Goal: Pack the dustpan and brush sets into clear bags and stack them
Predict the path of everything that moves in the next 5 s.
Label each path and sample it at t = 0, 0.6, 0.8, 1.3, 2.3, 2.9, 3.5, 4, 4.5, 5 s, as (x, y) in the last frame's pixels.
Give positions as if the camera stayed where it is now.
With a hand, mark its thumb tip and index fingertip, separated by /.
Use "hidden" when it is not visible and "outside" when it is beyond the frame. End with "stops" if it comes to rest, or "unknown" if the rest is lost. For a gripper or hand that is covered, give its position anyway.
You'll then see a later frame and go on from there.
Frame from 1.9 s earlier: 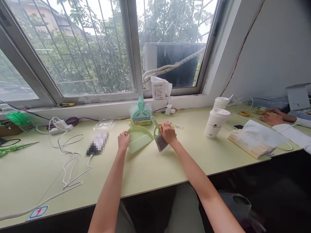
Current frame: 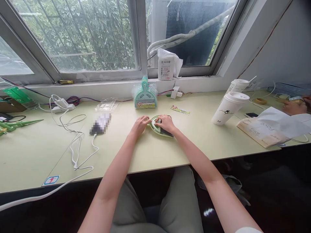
green dustpan: (161, 127) (161, 127) (161, 127) (158, 123) (144, 116) (148, 113) (148, 114) (153, 114) stops
green hand brush: (162, 126) (162, 125) (162, 125) (158, 122) (144, 115) (148, 113) (148, 113) (153, 113) stops
yellow paper label: (180, 110) (180, 110) (180, 110) (180, 110) (163, 109) (154, 116) (151, 117) (156, 115) stops
left hand: (146, 124)/(152, 123) (146, 124)/(150, 125) (146, 125)/(150, 125) (155, 121)/(154, 114) (142, 116)/(139, 113) (149, 121)/(146, 112) (149, 119)/(145, 113) (121, 110)/(121, 107) (112, 111)/(114, 109) (100, 103)/(104, 101)
right hand: (155, 124)/(156, 123) (154, 124)/(155, 123) (155, 124)/(155, 123) (158, 114)/(158, 114) (164, 109)/(164, 105) (151, 119)/(152, 111) (153, 117)/(155, 112) (156, 118)/(159, 116) stops

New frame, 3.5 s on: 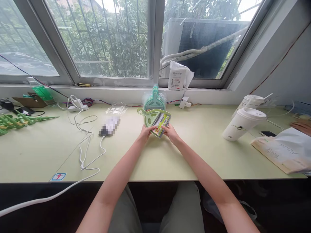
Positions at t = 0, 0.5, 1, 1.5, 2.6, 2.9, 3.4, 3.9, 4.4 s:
green dustpan: (156, 121) (162, 122) (161, 122) (161, 122) (158, 123) (160, 121) (164, 116) (166, 113) (168, 113)
green hand brush: (156, 120) (162, 121) (161, 122) (160, 121) (158, 123) (160, 120) (164, 115) (166, 113) (168, 113)
yellow paper label: (161, 125) (166, 124) (165, 122) (164, 123) (163, 125) (163, 123) (170, 120) (172, 119) (172, 117)
clear plastic bag: (116, 110) (116, 110) (117, 110) (120, 104) (141, 116) (150, 112) (159, 111) (164, 111) (168, 111)
left hand: (157, 127)/(154, 119) (131, 115)/(131, 112) (122, 114)/(124, 113) (112, 106)/(116, 104) (143, 126)/(149, 117) (148, 121)/(140, 112) (158, 121)/(160, 120) (165, 127)/(165, 122) (165, 128)/(166, 124)
right hand: (162, 125)/(164, 120) (165, 126)/(168, 124) (164, 125)/(166, 122) (164, 125)/(166, 123) (162, 127)/(164, 123) (163, 125)/(164, 123) (166, 122)/(168, 121) (169, 121)/(170, 120) (169, 122)/(170, 120)

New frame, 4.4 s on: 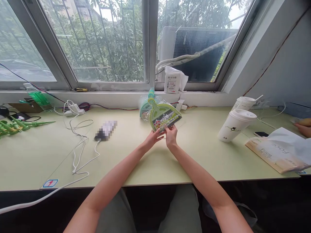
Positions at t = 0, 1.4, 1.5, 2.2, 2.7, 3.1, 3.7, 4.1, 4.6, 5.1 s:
green dustpan: (163, 116) (153, 124) (155, 124) (158, 122) (158, 118) (158, 118) (129, 110) (113, 106) (113, 103) (115, 103)
green hand brush: (163, 116) (153, 124) (155, 124) (158, 122) (158, 118) (158, 119) (129, 111) (113, 107) (113, 104) (115, 103)
yellow paper label: (166, 120) (155, 130) (157, 129) (158, 128) (158, 125) (158, 126) (129, 117) (113, 112) (114, 108) (115, 108)
clear plastic bag: (162, 115) (153, 125) (155, 125) (158, 122) (158, 118) (158, 118) (129, 110) (113, 106) (113, 103) (115, 103)
left hand: (161, 131)/(162, 127) (149, 132)/(150, 127) (152, 133)/(154, 128) (157, 136)/(155, 124) (150, 126)/(154, 127) (149, 126)/(141, 118) unknown
right hand: (164, 125)/(166, 123) (166, 126)/(163, 127) (167, 125)/(166, 126) (168, 124)/(169, 124) (168, 123)/(172, 118) (168, 123)/(169, 119) (156, 132)/(159, 125) (155, 133)/(153, 133) stops

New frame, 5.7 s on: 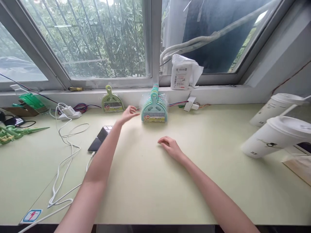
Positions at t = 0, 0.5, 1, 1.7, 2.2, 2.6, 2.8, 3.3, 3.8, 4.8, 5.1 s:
teal dustpan: (154, 111) (156, 110) (162, 126) (161, 134) (162, 137) (167, 130) (161, 136) (155, 140) (162, 144) (156, 145) (156, 147)
teal hand brush: (154, 112) (156, 112) (162, 127) (161, 134) (162, 137) (167, 130) (161, 135) (155, 140) (161, 145) (184, 152) (185, 151)
yellow paper label: (154, 119) (156, 119) (159, 135) (167, 137) (170, 137) (174, 134) (169, 139) (206, 137) (211, 146) stops
clear plastic bag: (154, 110) (156, 109) (162, 124) (159, 131) (135, 111) (118, 134) (122, 132) stops
left hand: (139, 113)/(135, 109) (146, 118)/(143, 117) unknown
right hand: (162, 143)/(158, 144) (162, 144)/(158, 143) (167, 138)/(163, 138) (168, 136)/(171, 135) (171, 137)/(172, 135) (174, 135)/(175, 134) (170, 138)/(170, 137) (205, 133)/(192, 132) (166, 139)/(167, 134) (183, 138)/(184, 140) (181, 140)/(184, 138)

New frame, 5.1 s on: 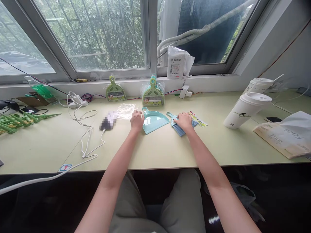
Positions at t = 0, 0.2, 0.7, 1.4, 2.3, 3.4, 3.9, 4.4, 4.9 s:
teal dustpan: (155, 121) (155, 121) (170, 126) (169, 124) (151, 116) (155, 116) (154, 113) (156, 112) (159, 114)
teal hand brush: (178, 126) (179, 124) (170, 124) (169, 123) (152, 116) (156, 116) (154, 112) (156, 112) (158, 113)
yellow paper label: (199, 120) (199, 120) (199, 120) (199, 120) (171, 119) (173, 108) (159, 113) (162, 115) (162, 115)
left hand: (143, 115)/(143, 115) (143, 117)/(142, 119) (157, 123)/(158, 119) (153, 123)/(158, 123) (148, 115)/(145, 113) (149, 112)/(151, 112) (156, 118)/(149, 109) (158, 119)/(152, 109) (154, 113)/(151, 112)
right hand: (175, 119)/(178, 118) (177, 118)/(178, 117) (163, 122)/(165, 121) (162, 122)/(163, 122) (176, 118)/(170, 116) (173, 108)/(172, 107) (160, 116)/(159, 116) (161, 116)/(162, 114) (164, 115)/(164, 113)

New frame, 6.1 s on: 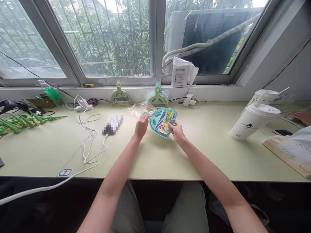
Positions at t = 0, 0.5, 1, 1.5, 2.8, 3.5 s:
teal dustpan: (162, 122) (168, 114) (167, 112) (167, 112) (165, 110) (168, 110)
teal hand brush: (162, 121) (168, 114) (167, 112) (167, 112) (165, 110) (168, 110)
yellow paper label: (167, 123) (173, 118) (172, 117) (173, 117) (169, 117) (172, 116)
clear plastic bag: (142, 113) (149, 105) (158, 105) (163, 107) (165, 110) (169, 111)
left hand: (148, 120)/(152, 117) (141, 112)/(132, 116) (159, 119)/(158, 110) (163, 119)/(161, 113) (162, 119)/(159, 113) (166, 121)/(166, 117)
right hand: (167, 123)/(169, 121) (173, 118)/(175, 116) (172, 118)/(172, 117) (172, 118)/(174, 117) (169, 119)/(171, 116) (172, 117)/(173, 116)

